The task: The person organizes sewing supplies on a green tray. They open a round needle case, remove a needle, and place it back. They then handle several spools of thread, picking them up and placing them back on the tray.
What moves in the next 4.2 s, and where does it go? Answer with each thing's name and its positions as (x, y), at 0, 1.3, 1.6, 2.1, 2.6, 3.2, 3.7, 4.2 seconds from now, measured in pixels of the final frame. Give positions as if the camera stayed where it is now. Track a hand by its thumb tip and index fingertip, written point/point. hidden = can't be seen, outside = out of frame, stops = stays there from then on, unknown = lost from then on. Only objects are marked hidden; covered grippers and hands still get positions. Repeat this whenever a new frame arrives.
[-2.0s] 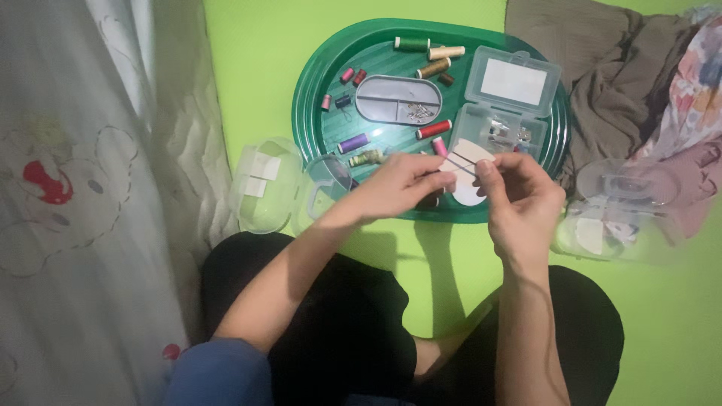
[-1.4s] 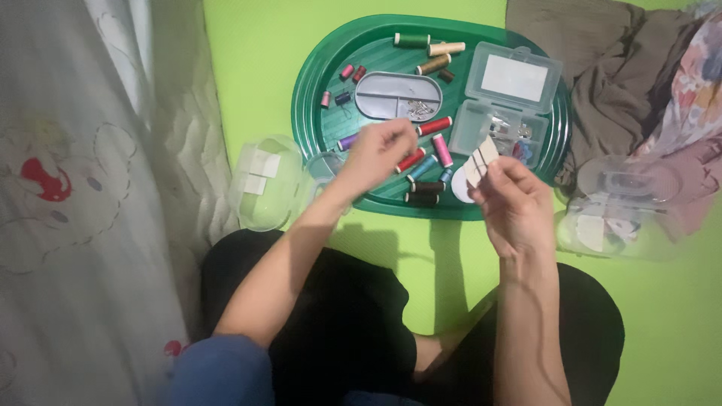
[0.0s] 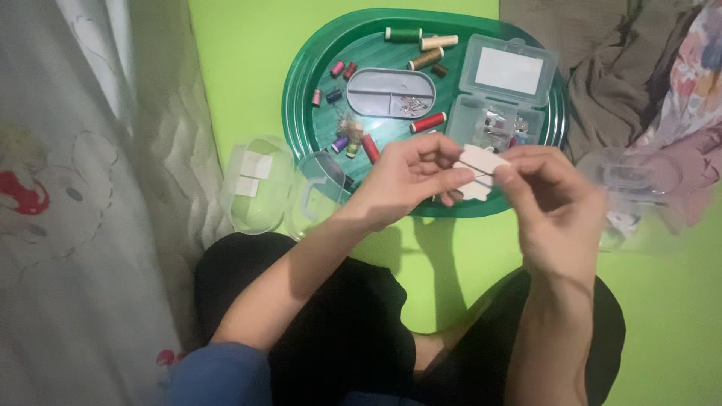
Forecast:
white card wound with dark thread: (478, 173) hidden (445, 199) (448, 173) (447, 221) (450, 187) (447, 228) (454, 186)
left hand: (463, 178)/(467, 165) (459, 210)/(451, 193) (447, 180)/(433, 164) (438, 166)/(436, 156) (440, 216)/(446, 191) (442, 178)/(434, 161) (441, 220)/(442, 214) (448, 177)/(449, 169)
right hand: (501, 171)/(500, 169) (462, 197)/(473, 189) (454, 182)/(463, 178) (479, 198)/(486, 196) (457, 196)/(460, 188) (471, 211)/(474, 216) (461, 199)/(462, 194) (472, 201)/(481, 202)

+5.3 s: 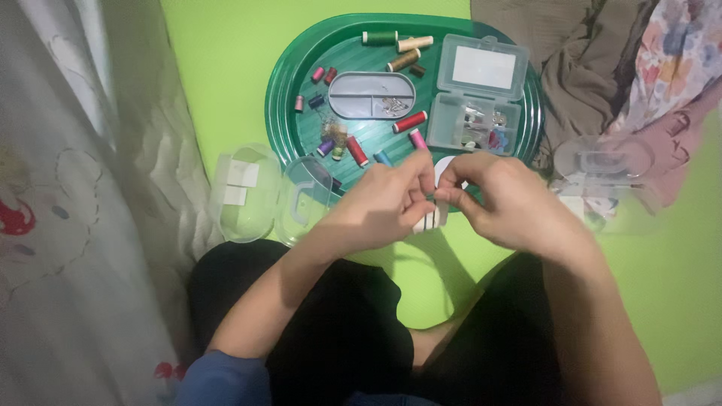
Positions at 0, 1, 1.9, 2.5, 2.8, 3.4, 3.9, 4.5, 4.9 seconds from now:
white card wound with dark thread: (430, 215) (440, 234) (422, 144) (469, 184) (442, 166) (401, 157) stops
light blue thread spool: (384, 160) hidden hidden hidden (365, 121) (344, 116) (367, 145) stops
dark brown thread spool: hidden hidden (408, 194) (408, 194) (408, 194) (408, 194) (381, 165) (341, 122) (208, 145)
left hand: (432, 209)/(428, 185) (436, 221)/(441, 218) (408, 139)/(407, 133) (395, 167)/(396, 161) (371, 131)/(359, 115) (349, 122)/(335, 106) (400, 175)/(406, 159) (353, 123)/(343, 120) (216, 166)/(205, 146)
right hand: (443, 196)/(449, 187) (450, 218)/(446, 217) (451, 154)/(453, 141) (481, 186)/(484, 185) (454, 168)/(458, 165) (418, 183)/(421, 169) (421, 187)/(423, 177) (397, 191)/(400, 186) (309, 221)/(320, 209)

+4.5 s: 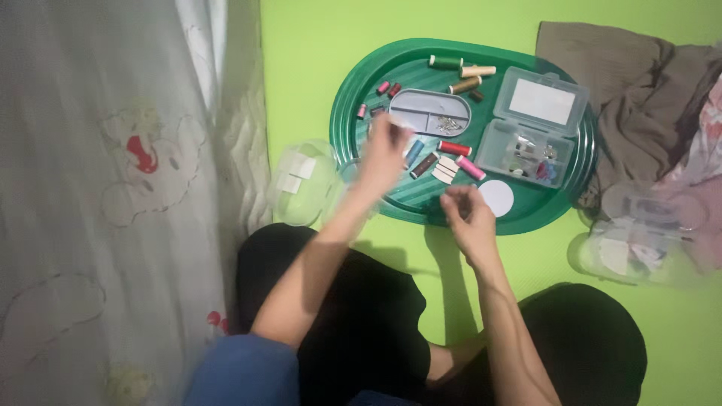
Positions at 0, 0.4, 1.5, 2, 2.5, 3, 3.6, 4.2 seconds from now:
clear oval plastic box with handled lid: (322, 189) (317, 192) (434, 92) (388, 43) (414, 65) (422, 58) (422, 58) (394, 17)
bright red thread spool: (455, 148) (455, 148) (522, 148) (572, 161) (633, 162) (699, 138) (697, 164) (695, 185)
red thread spool: (417, 154) (417, 154) (417, 154) (417, 154) (417, 154) (466, 197) (474, 193) (474, 193)
dark brown thread spool: (397, 131) (275, 138) (373, 117) (333, 83) (363, 100) (451, 170) (407, 107) hidden
tangled bunch of small olive and tan spools: (390, 141) (390, 141) (390, 141) (390, 141) (390, 141) (476, 189) (485, 179) (485, 179)
left hand: (407, 134)/(397, 130) (278, 158)/(271, 139) (402, 118)/(381, 116) (363, 74)/(346, 80) (393, 87)/(371, 89) (463, 177)/(461, 155) (412, 113)/(402, 101) (375, 61)/(382, 48)
right hand: (438, 201)/(441, 197) (350, 219)/(360, 211) (523, 154)/(515, 139) (570, 167)/(561, 149) (634, 165)/(611, 148) (692, 142)/(662, 119) (719, 156)/(681, 124) (685, 199)/(660, 170)

